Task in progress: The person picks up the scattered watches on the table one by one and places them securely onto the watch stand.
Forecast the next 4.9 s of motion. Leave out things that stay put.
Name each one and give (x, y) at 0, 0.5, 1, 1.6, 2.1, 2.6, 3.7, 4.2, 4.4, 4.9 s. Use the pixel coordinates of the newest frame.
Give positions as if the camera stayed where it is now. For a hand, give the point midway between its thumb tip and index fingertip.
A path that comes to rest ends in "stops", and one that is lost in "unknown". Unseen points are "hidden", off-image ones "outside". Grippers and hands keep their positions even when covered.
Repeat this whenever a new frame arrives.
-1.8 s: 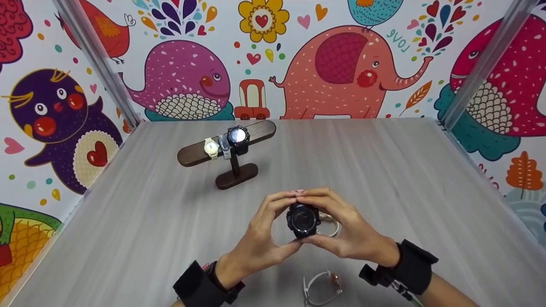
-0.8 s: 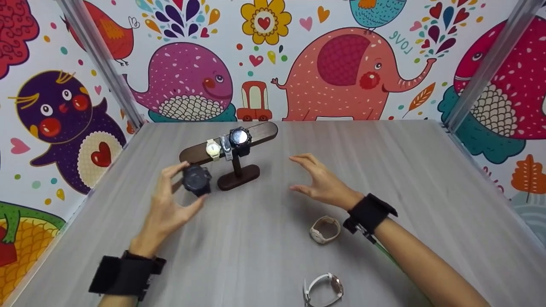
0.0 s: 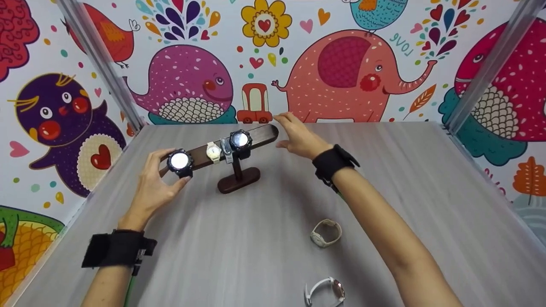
black chunky watch with dark face: (179, 162) (188, 160) (195, 159) stops
rose-gold watch with white strap: (326, 293) (326, 293) (326, 293) (326, 293) (326, 293) (326, 293) (327, 294) (331, 290) (331, 277) (330, 252)
left hand: (181, 168) (190, 167) (198, 165) (189, 155) (247, 185) (290, 225) (324, 300) (320, 297) (321, 281) (323, 257)
right hand: (274, 135) (266, 139) (266, 138) (266, 138) (289, 170) (311, 212) (330, 297) (330, 294) (330, 282) (325, 258)

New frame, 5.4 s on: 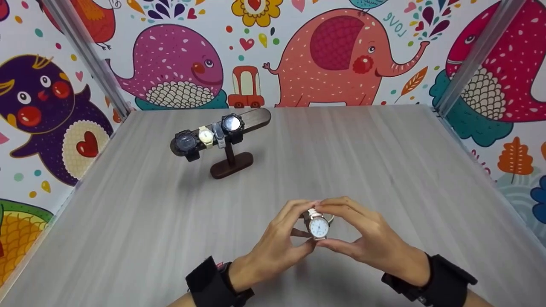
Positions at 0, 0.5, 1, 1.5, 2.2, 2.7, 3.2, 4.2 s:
rose-gold watch with white strap: (317, 226) (313, 216) (298, 155) (283, 119) (269, 112) (265, 112) (262, 114) (248, 119)
left hand: (319, 226) (306, 217) (230, 169) (189, 148) (190, 147) unknown
right hand: (319, 231) (312, 219) (296, 164) (280, 125) (268, 116) (262, 118) (259, 118) (245, 122)

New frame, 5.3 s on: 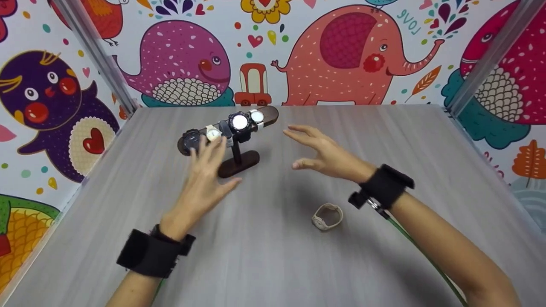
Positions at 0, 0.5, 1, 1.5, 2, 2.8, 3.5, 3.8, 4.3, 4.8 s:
beige watch with white face: (327, 217) (327, 217) (327, 217) (326, 222) (320, 220) (319, 218) (306, 197) (300, 173) (297, 133) (289, 112)
left hand: (232, 163) (292, 195) (317, 225) (322, 236) (316, 237) (319, 233) (299, 202) (262, 182) (199, 156) (193, 147)
right hand: (286, 152) (323, 196) (327, 226) (325, 227) (321, 228) (320, 225) (304, 202) (298, 178) (294, 137) (285, 115)

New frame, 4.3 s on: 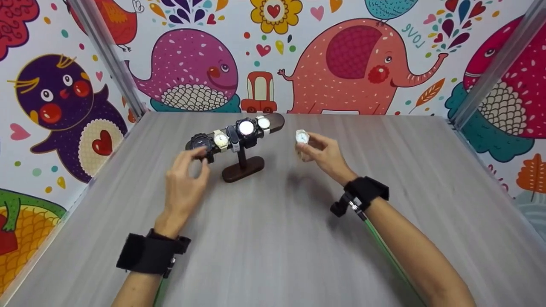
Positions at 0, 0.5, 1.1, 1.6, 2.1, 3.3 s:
beige watch with white face: (302, 140) (295, 120) (286, 113) (278, 114) (275, 117) (276, 120)
right hand: (299, 145) (291, 122) (281, 116) (276, 118) (274, 120) (273, 124)

